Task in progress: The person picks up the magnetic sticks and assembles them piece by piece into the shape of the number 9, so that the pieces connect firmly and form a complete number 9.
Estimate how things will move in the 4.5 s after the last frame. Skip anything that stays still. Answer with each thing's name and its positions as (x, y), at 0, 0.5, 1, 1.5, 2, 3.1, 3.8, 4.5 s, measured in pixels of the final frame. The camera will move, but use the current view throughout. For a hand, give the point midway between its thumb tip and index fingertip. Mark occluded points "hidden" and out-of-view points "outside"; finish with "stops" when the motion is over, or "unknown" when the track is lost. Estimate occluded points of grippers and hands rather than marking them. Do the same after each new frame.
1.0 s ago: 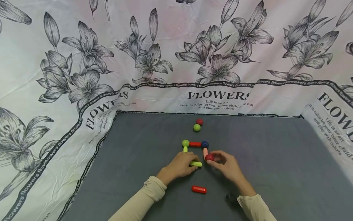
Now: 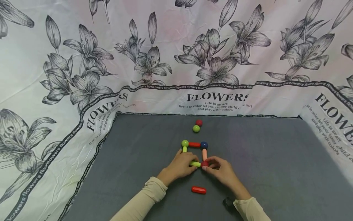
red magnetic stick: (199, 190) (199, 190) (199, 190) (199, 190) (199, 190) (198, 190) (197, 189) (207, 179)
right hand: (207, 163) (208, 152) (206, 153) (206, 153) (208, 151) (203, 186) (201, 190) (209, 181)

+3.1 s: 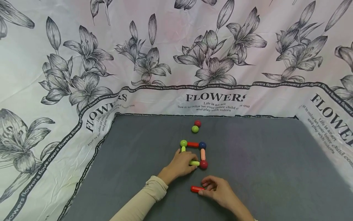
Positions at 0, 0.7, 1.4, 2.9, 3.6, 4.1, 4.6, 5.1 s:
red magnetic stick: (197, 190) (197, 188) (206, 179) (204, 174) stops
right hand: (203, 185) (200, 189) (209, 180) (207, 176) (211, 168) (210, 137) (202, 127) (196, 125)

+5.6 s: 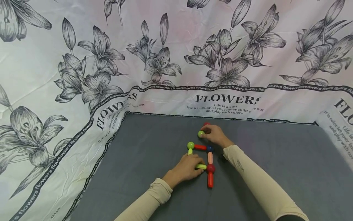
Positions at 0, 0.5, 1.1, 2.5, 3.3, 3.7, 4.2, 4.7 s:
green magnetic ball: (201, 134) (203, 135) (215, 139) (213, 193) stops
left hand: (206, 168) (206, 168) (208, 166) (214, 174) (213, 174) (211, 173) (186, 174) (181, 172)
right hand: (203, 132) (205, 134) (218, 138) (214, 191) stops

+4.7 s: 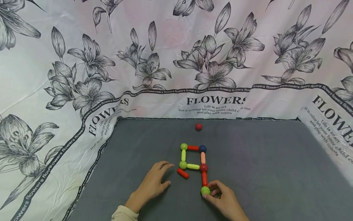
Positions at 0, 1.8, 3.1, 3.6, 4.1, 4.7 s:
red magnetic stick: (183, 173) (185, 175) (185, 177) (186, 179) (189, 182) (193, 185)
left hand: (176, 173) (183, 173) (187, 178) (189, 179) (192, 182) (195, 186)

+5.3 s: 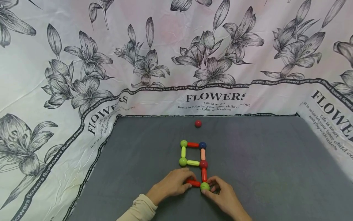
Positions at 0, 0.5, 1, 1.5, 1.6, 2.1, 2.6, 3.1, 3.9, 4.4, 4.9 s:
red magnetic ball: (198, 123) (198, 123) (198, 123) (198, 123) (198, 123) (198, 123) (198, 123) (198, 123) (199, 124) (196, 126) (187, 139)
left hand: (197, 183) (197, 185) (197, 186) (197, 186) (197, 186) (190, 152) (196, 126) (200, 123) (203, 124) (200, 128) (193, 140)
right hand: (207, 186) (206, 185) (204, 182) (199, 188) stops

